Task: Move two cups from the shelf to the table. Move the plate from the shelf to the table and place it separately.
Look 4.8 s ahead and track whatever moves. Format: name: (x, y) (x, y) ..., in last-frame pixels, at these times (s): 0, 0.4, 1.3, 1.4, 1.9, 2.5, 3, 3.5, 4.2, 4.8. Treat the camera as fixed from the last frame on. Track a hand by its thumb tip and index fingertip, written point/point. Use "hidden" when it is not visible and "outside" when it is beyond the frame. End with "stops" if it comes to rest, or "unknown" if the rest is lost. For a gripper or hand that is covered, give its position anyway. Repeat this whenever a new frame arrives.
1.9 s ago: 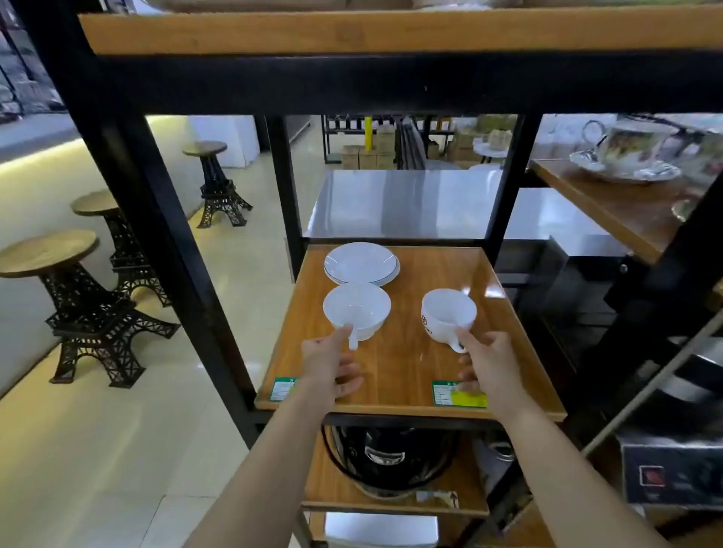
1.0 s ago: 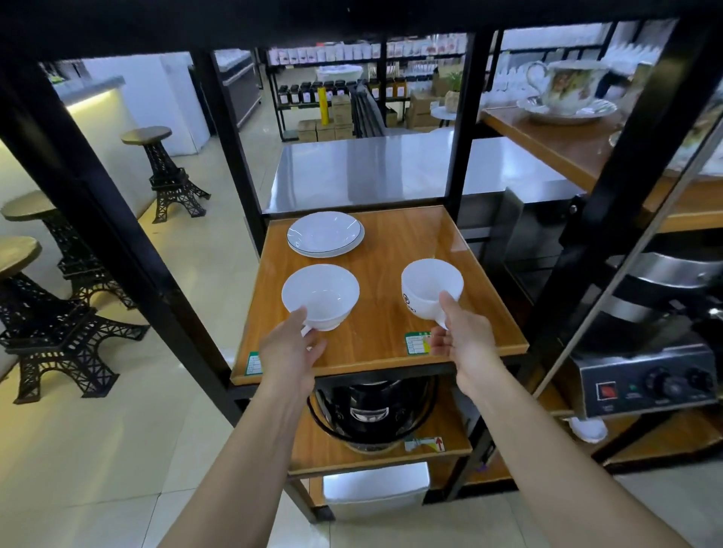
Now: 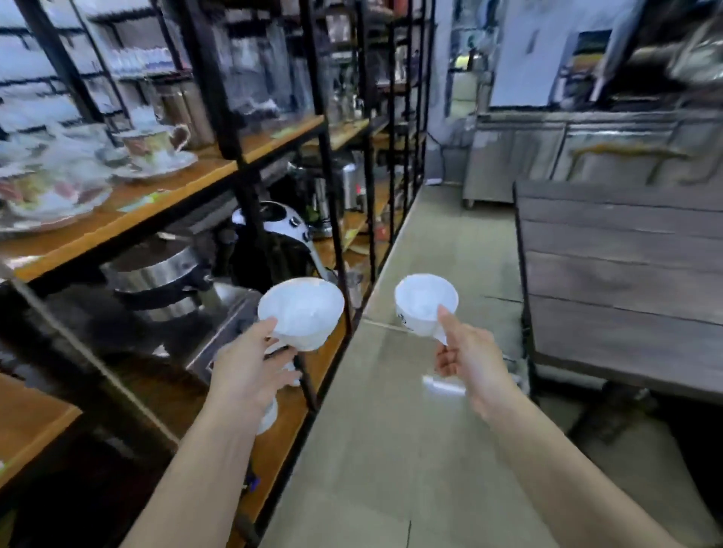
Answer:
wide white cup: (302, 312) (514, 269) (599, 262) (599, 262) (614, 264) stops
small white cup with logo: (426, 304) (635, 276) (698, 278) (704, 275) (715, 280) stops
left hand: (278, 320)/(275, 320) (499, 271)/(499, 272) (598, 263)/(582, 270) (600, 265)/(585, 273) (611, 276)/(615, 284) (606, 244)/(573, 256) (450, 292)/(398, 275) (91, 478)/outside outside outside
right hand: (436, 309)/(441, 337) (644, 281)/(636, 299) (705, 287)/(699, 298) (707, 287)/(698, 297) (718, 297)/(708, 303) (706, 253)/outside (487, 285)/(473, 240) (153, 422)/(135, 332) outside outside

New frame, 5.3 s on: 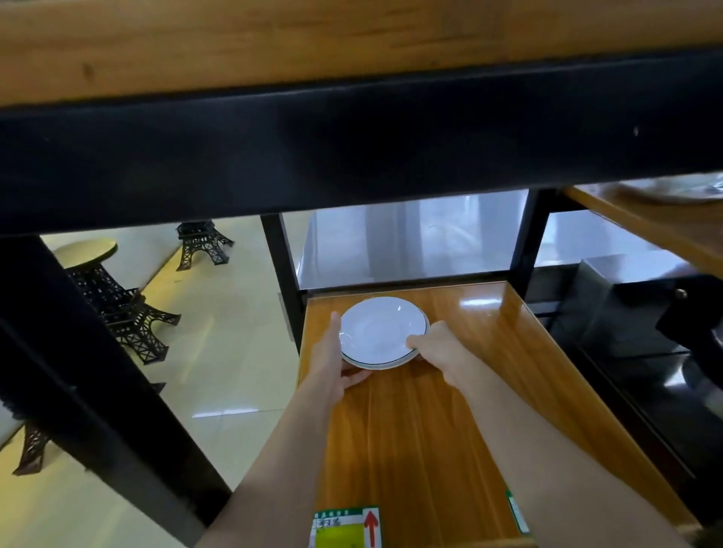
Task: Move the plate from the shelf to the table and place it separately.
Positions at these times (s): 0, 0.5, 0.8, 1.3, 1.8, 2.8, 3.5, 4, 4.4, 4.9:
dark-rimmed white saucer: (383, 330) (417, 369) (474, 464) outside hidden hidden hidden hidden hidden hidden
left hand: (341, 313)/(343, 332) (391, 355)/(374, 352) (425, 443)/(416, 428) outside unknown
right hand: (406, 341)/(422, 329) (450, 369)/(461, 353) (524, 464)/(536, 432) outside unknown

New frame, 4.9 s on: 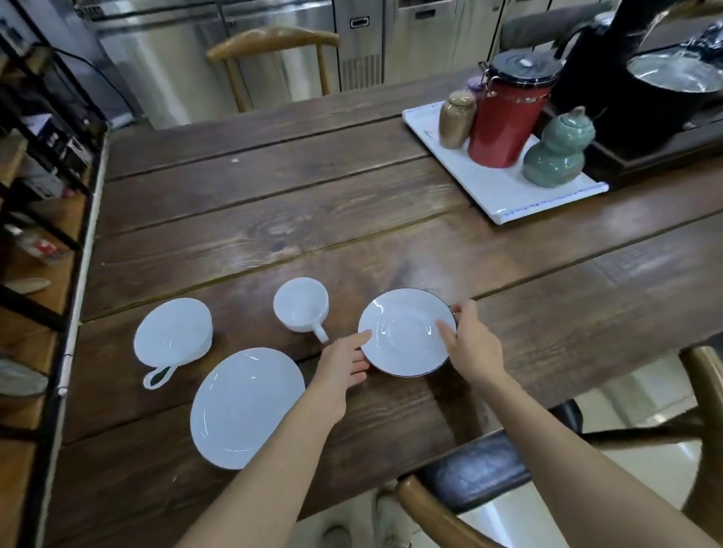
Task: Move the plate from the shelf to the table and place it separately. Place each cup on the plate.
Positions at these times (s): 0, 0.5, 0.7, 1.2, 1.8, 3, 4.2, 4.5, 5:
wide white cup: (174, 333) (174, 333) (174, 333) (174, 333) (174, 333) (174, 333) (183, 323) (224, 366) (238, 394)
small white cup with logo: (302, 305) (302, 305) (302, 305) (302, 304) (377, 277) (395, 326) stops
left hand: (372, 332)/(364, 341) (357, 333)/(358, 341) (284, 281)/(291, 293) (281, 295)/(296, 296) (362, 255)/(363, 266) (275, 231)/(282, 245) (136, 301)/(154, 315) (186, 338)/(189, 358) (203, 369)/(208, 388)
right hand: (442, 320)/(453, 313) (435, 298)/(450, 298) (398, 268)/(401, 282) (302, 266)/(299, 295) (392, 249)/(391, 267) (354, 247)/(361, 256) (190, 292)/(205, 292) (227, 332)/(241, 337) (242, 358)/(253, 363)

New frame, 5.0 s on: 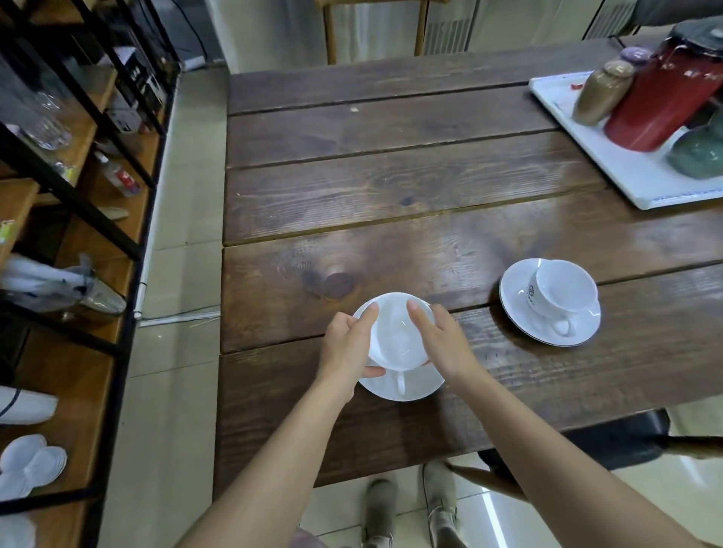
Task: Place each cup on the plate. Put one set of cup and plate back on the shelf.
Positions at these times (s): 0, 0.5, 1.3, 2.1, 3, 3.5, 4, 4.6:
wide white cup: (396, 332) (399, 333) (337, 401) hidden hidden hidden hidden hidden
plain white saucer: (400, 368) (399, 354) (347, 420) hidden hidden hidden hidden hidden
left hand: (373, 303)/(368, 322) (377, 315)/(357, 329) (310, 398)/(278, 395) unknown
right hand: (410, 298)/(407, 306) (417, 316)/(441, 329) (350, 352)/(375, 329) unknown

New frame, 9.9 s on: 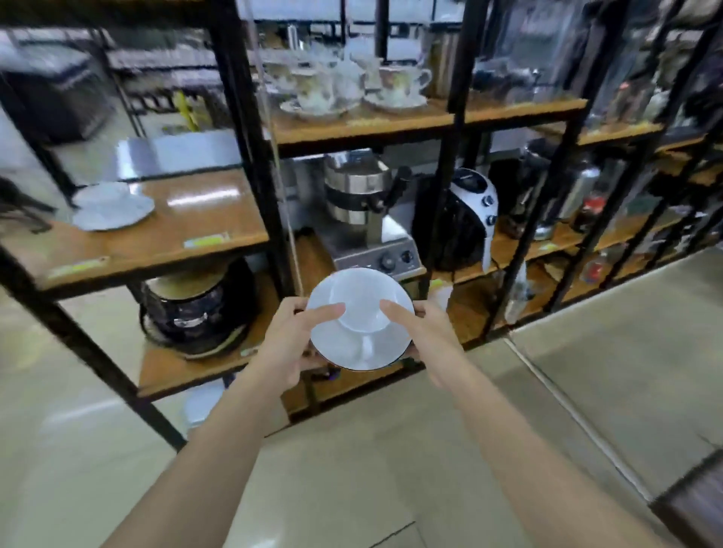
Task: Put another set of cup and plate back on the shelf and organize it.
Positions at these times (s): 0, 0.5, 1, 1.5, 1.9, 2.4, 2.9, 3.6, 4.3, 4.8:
wide white cup: (104, 200) (104, 200) (104, 200) (104, 200) (104, 200) (104, 200) (104, 200) (104, 200) (104, 200) (122, 200)
small white cup with logo: (365, 303) (210, 225) (188, 186) (199, 174) (209, 185) stops
dark-rimmed white saucer: (360, 323) (213, 238) (194, 199) (202, 185) (212, 196) stops
left hand: (345, 303)/(327, 300) (193, 229)/(182, 235) (173, 179)/(169, 193) (187, 169)/(177, 177) (196, 178)/(190, 192) (177, 161)/(191, 182) (175, 155)/(183, 179) (43, 173)/(66, 192) (66, 201)/(64, 213) (83, 215)/(84, 218)
right hand: (377, 297)/(391, 304) (221, 218)/(241, 219) (200, 179)/(216, 191) (213, 167)/(228, 179) (218, 174)/(231, 192) (221, 163)/(227, 184) (218, 155)/(224, 174) (134, 168)/(148, 176) (152, 183)/(165, 185) (155, 209)/(159, 210)

